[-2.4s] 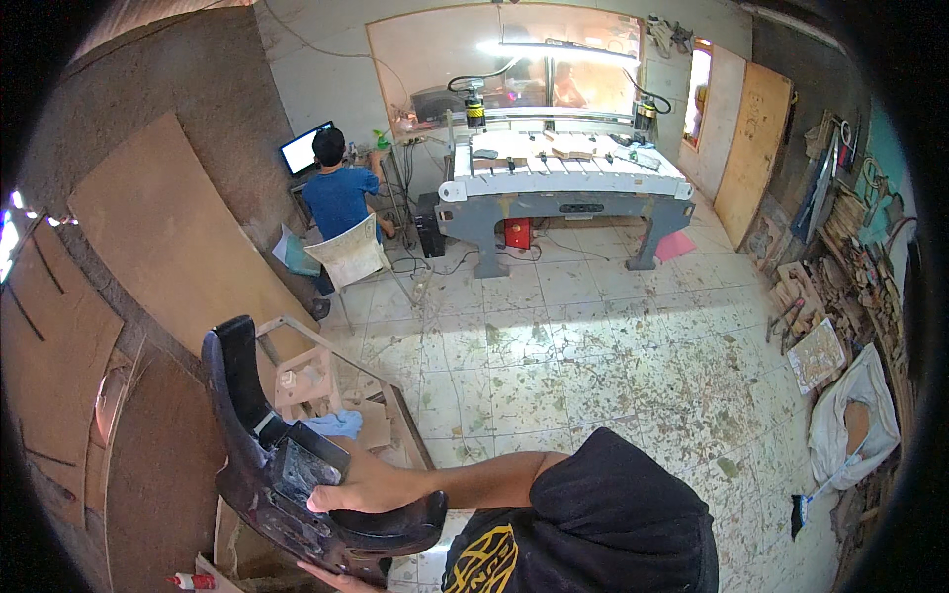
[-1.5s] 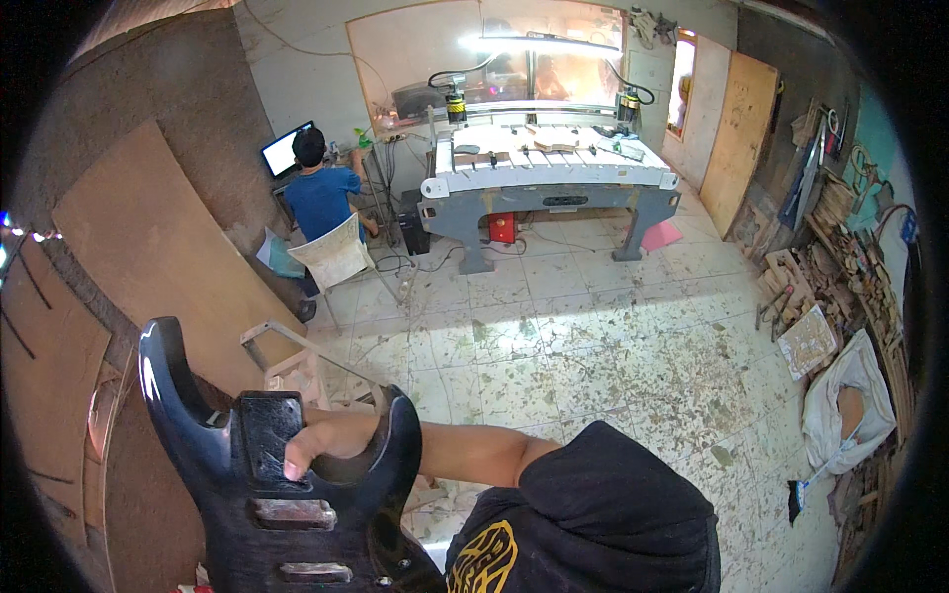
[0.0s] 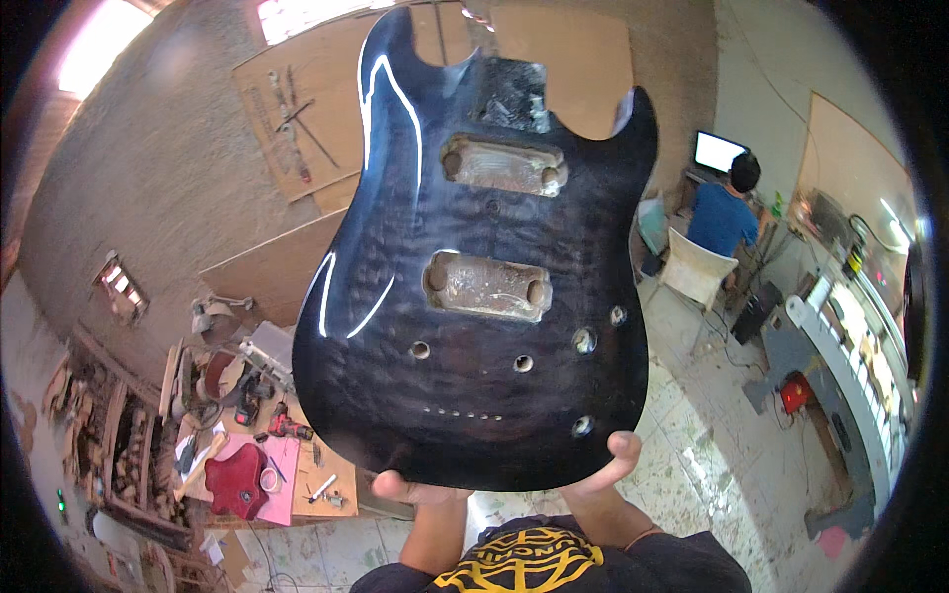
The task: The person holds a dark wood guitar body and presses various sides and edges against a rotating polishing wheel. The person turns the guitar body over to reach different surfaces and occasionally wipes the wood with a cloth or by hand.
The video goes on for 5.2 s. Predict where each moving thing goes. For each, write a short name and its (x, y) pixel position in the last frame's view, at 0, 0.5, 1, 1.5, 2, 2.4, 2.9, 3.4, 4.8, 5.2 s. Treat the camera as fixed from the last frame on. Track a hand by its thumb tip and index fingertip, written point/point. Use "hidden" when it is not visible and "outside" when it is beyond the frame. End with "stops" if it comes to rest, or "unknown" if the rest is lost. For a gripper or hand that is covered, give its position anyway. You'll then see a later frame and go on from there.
dark glossy guitar body: (482, 289) (417, 414) (399, 543) outside (494, 566) (497, 546) (515, 521) (496, 552) (546, 502) (557, 499)
left hand: (370, 473)/(397, 390) (213, 402)/(244, 331) outside/(257, 574) outside outside outside outside outside (447, 583)/(461, 559) (447, 575)/(463, 550)
right hand: (623, 435)/(588, 364) (576, 372)/(529, 358) (503, 423)/(464, 442) (487, 519)/(472, 534) (523, 513)/(514, 522) (521, 495)/(513, 505) (542, 469)/(534, 481) (523, 499)/(513, 511) (592, 430)/(574, 449) (610, 427)/(592, 445)

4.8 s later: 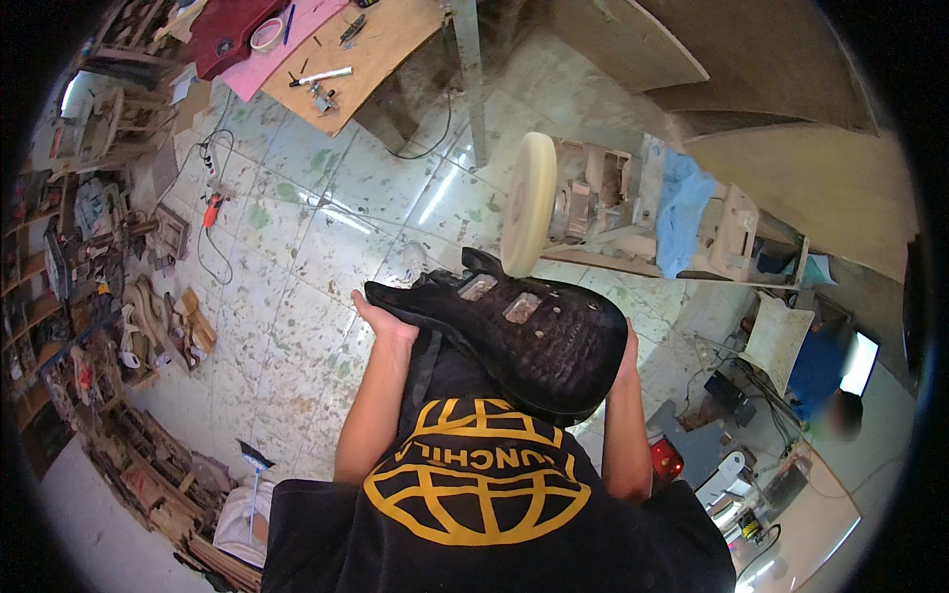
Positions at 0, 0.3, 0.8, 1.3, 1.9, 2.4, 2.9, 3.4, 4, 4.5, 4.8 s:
dark glossy guitar body: (520, 319) (532, 334) (547, 353) (521, 323) (527, 328) (521, 334) (524, 348) (508, 322) (463, 292) (413, 276) (354, 269)
right hand: (624, 318)/(595, 307) (634, 342)/(609, 332) (645, 374)/(628, 365) (616, 355)/(597, 340) (620, 367)/(602, 350) (619, 371)/(601, 354) (627, 388)/(607, 370) (611, 360)/(590, 343) (571, 310)/(543, 292) (511, 277)/(486, 270) (468, 250)/(433, 243)

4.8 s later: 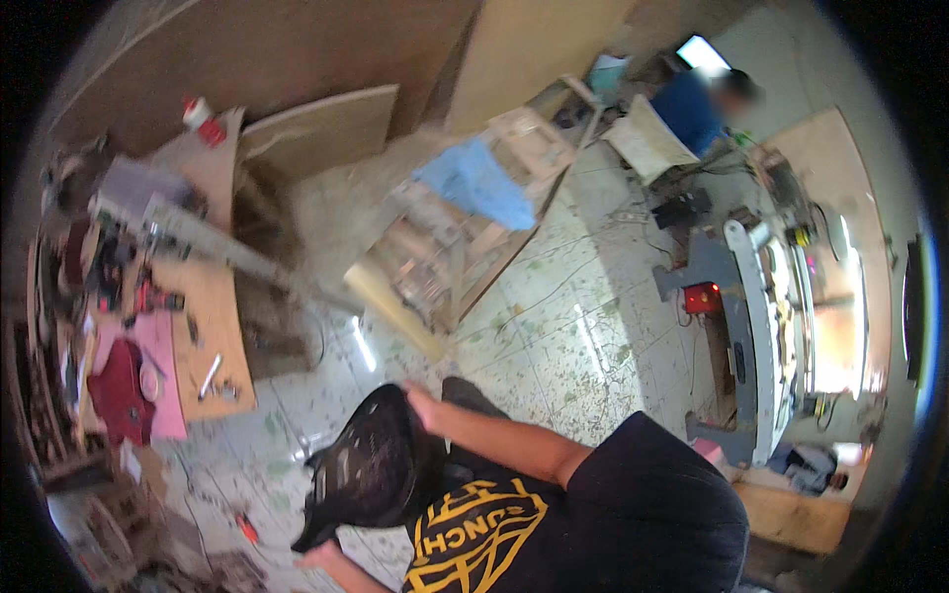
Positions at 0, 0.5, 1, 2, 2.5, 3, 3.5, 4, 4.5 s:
dark glossy guitar body: (360, 467) (351, 459) (391, 436) (596, 424) (635, 420) (669, 419) (663, 416) (658, 413) (654, 412)
left hand: (290, 543)/(295, 514) (269, 482)/(280, 455) (280, 445)/(294, 417) (417, 425)/(440, 422) (481, 390)/(501, 396) (533, 374)/(559, 378) stops
right hand: (403, 378)/(380, 399) (393, 352)/(361, 386) (517, 342)/(480, 355) (703, 388)/(678, 376) (724, 404)/(702, 390) (737, 417)/(718, 389) (734, 415)/(713, 392) (728, 415)/(709, 393) (724, 410)/(705, 391)

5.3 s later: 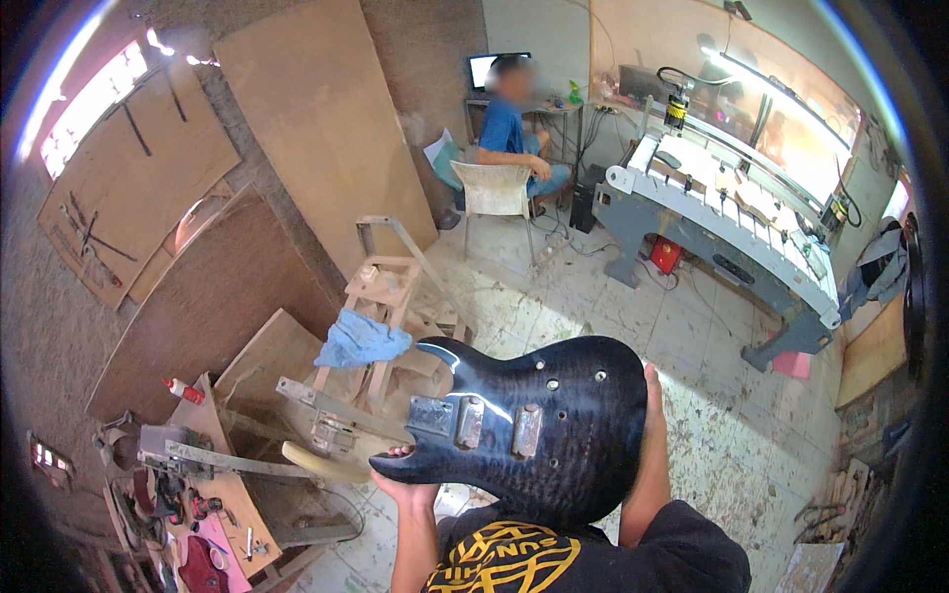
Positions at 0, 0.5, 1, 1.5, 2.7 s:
dark glossy guitar body: (528, 431) (528, 433) (526, 435) (518, 437) (508, 448)
left hand: (378, 457)/(391, 457) (382, 457)/(393, 457) (384, 458)/(395, 459) (380, 465)/(390, 459) (395, 474)/(406, 463)
right hand: (651, 364)/(618, 362) (651, 367)/(616, 364) (648, 360)/(613, 361) (625, 364)/(608, 366) (601, 379)/(582, 387)

